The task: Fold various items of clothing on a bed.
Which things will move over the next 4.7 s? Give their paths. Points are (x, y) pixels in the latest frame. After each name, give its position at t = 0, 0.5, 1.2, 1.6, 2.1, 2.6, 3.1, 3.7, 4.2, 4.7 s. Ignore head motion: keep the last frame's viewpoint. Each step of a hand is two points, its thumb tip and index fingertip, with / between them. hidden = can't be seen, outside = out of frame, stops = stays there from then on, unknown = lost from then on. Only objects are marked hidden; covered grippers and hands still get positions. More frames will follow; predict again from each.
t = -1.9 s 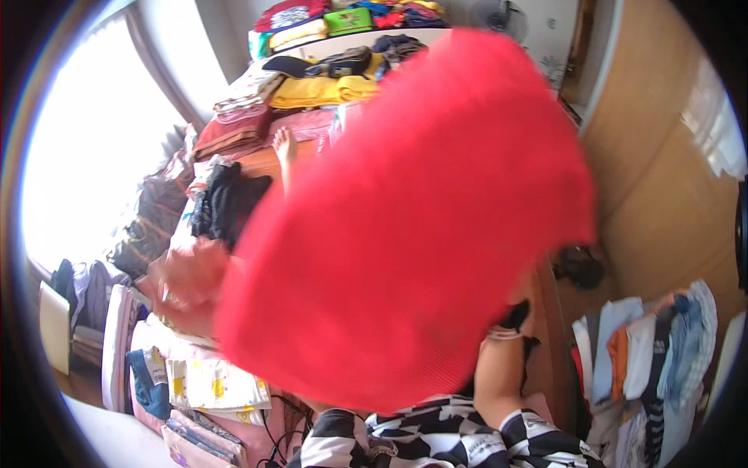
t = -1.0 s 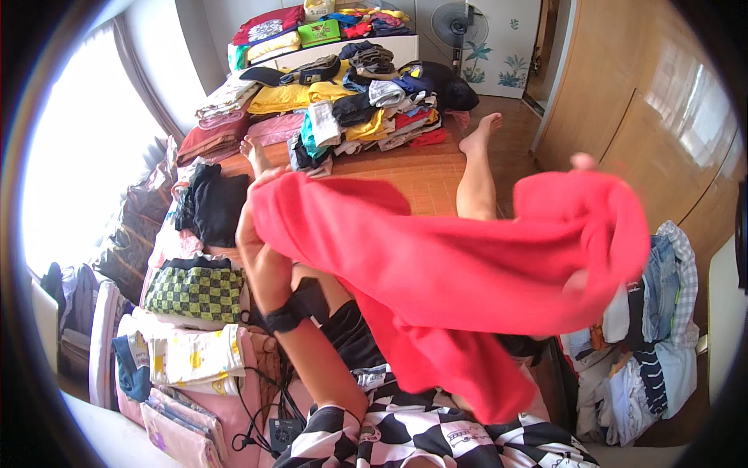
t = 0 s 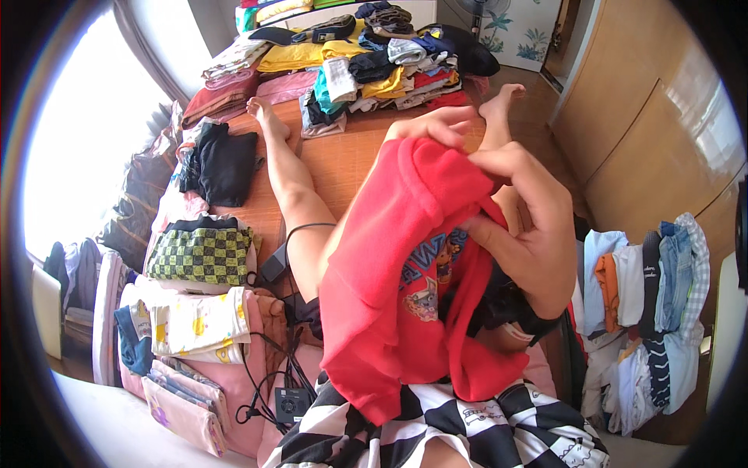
red Paw Patrol hoodie: (403, 269) (446, 264) (283, 253) (351, 252) (409, 306) (409, 306) (398, 289) (411, 364) (424, 366) (423, 359)
left hand: (340, 168)/(358, 137) (385, 244)/(397, 206) (98, 202)/(99, 175) (107, 176)/(162, 131) (327, 260)/(317, 261) (342, 293)/(319, 284) (248, 242)/(250, 217) (141, 382)/(139, 365) (382, 293)/(369, 321) (368, 296)/(370, 298)
right hand: (454, 232)/(470, 167) (471, 224)/(499, 188) (657, 121)/(649, 91) (714, 106)/(706, 96) (473, 252)/(484, 242) (456, 296)/(486, 297) (523, 244)/(523, 227) (671, 361)/(671, 326) (481, 281)/(484, 276) (465, 296)/(472, 288)

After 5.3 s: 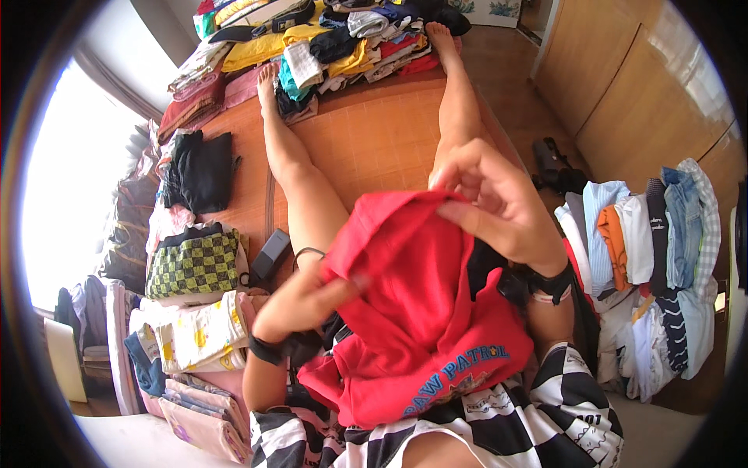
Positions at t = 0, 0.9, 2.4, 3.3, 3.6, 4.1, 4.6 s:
red Paw Patrol hoodie: (415, 310) (399, 311) (393, 297) (374, 287) (333, 215) (361, 295) (362, 300)
left hand: (364, 275)/(373, 276) (327, 339)/(321, 334) (286, 321)/(284, 312) (229, 269)/(212, 231) (161, 227)/(142, 191) (161, 318)/(164, 310) (311, 231)/(287, 220)
right hand: (442, 220)/(439, 184) (483, 289)/(493, 276) (521, 252)/(519, 239) (522, 157)/(512, 148) (543, 81)/(523, 69) (539, 152)/(532, 145) (539, 196)/(539, 187)

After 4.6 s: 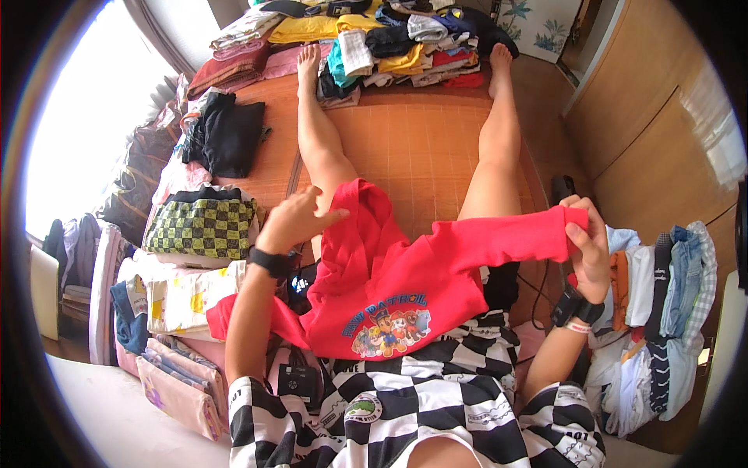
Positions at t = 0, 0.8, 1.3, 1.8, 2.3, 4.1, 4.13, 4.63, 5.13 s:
red Paw Patrol hoodie: (392, 292) (377, 247) (360, 243) (343, 251) (351, 246) (385, 250) (378, 249) (382, 233) (380, 223)
left hand: (340, 215)/(316, 199) (298, 191)/(287, 183) (241, 283)/(235, 270) (251, 327)/(234, 344) (206, 270)/(210, 269) (338, 288)/(347, 272) (348, 302)/(355, 285) (396, 289)/(372, 256) (377, 254)/(368, 248)
right hand: (570, 227)/(570, 219) (554, 188)/(549, 173) (331, 243)/(332, 202) (384, 265)/(387, 252) (363, 265)/(360, 239) (447, 225)/(444, 216) (446, 224)/(441, 216) (447, 218)/(424, 199) (465, 214)/(439, 193)

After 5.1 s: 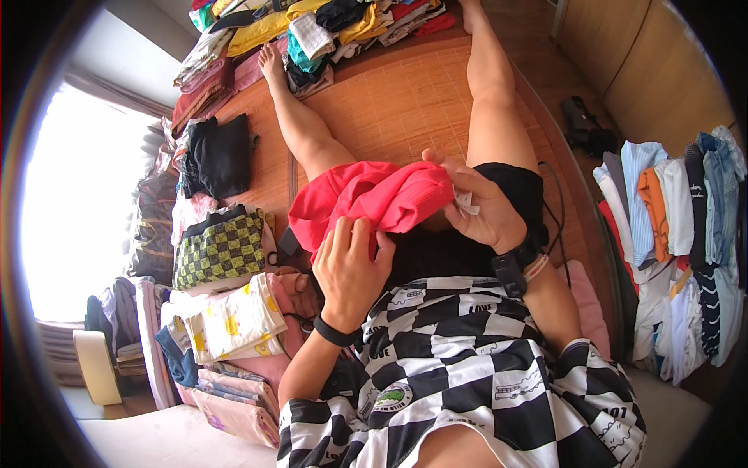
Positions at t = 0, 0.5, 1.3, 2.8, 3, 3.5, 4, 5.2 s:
red Paw Patrol hoodie: (368, 201) (349, 210) (360, 221) (365, 237) (364, 238) (361, 233) (355, 217) (360, 138)
left hand: (377, 233)/(366, 230) (344, 208)/(341, 202) (333, 204)/(345, 196) (365, 292)/(361, 273) (363, 296)/(360, 280) (297, 257)/(301, 240) (292, 208)/(310, 225) (333, 112)/(345, 118)
right hand: (457, 166)/(423, 151) (388, 242)/(389, 196) (426, 222)/(417, 219) (428, 301)/(409, 238) (436, 261)/(416, 230) (413, 169)/(402, 155) (379, 168)/(393, 180) (336, 186)/(333, 146)

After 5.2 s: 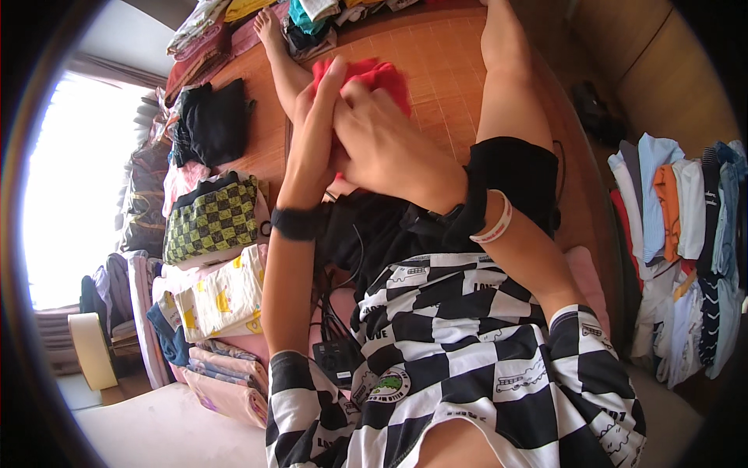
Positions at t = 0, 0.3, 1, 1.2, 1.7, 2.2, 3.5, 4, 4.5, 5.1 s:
red Paw Patrol hoodie: (365, 99) (406, 80) (415, 20) (426, 19) (408, 16) (416, 17) stops
black shorts with white lettering: (182, 128) (182, 128) (182, 128) (182, 128) (182, 128) (182, 128) (502, 99) (434, 125) (401, 79) (396, 47)
left hand: (335, 72)/(347, 80) (368, 65)/(381, 66) (397, 36)/(398, 35) (421, 37)/(410, 43) (402, 34)/(397, 12) (197, 120)/(187, 121) (238, 25)/(249, 25) (441, 81)/(443, 91) (359, 63)/(372, 56) (333, 59)/(351, 52)
right hand: (335, 153)/(334, 108) (362, 104)/(362, 85) (432, 6)/(444, 0) (445, 9)/(456, 1) (420, 26)/(415, 10) (450, 13)/(446, 3) (441, 34)/(436, 61) (430, 39)/(437, 57) (423, 31)/(423, 55) (449, 8)/(423, 13)

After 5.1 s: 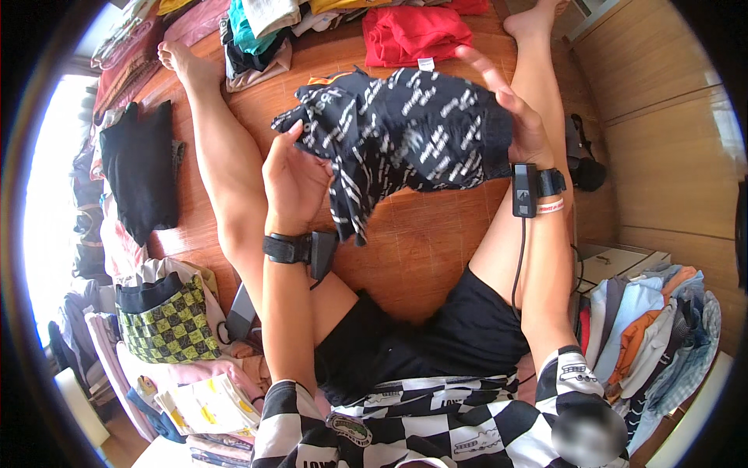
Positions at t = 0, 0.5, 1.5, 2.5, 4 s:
black shorts with white lettering: (392, 135) (391, 114) (397, 168) (400, 176) (376, 177)
left hand: (288, 134)/(317, 118) (444, 203)/(387, 117) (340, 135)/(358, 140) (335, 139)/(349, 147) (344, 139)/(338, 144)
right hand: (499, 92)/(445, 72) (436, 95)/(434, 73) (467, 90)/(454, 94) (439, 114)/(445, 107) (408, 134)/(427, 117)

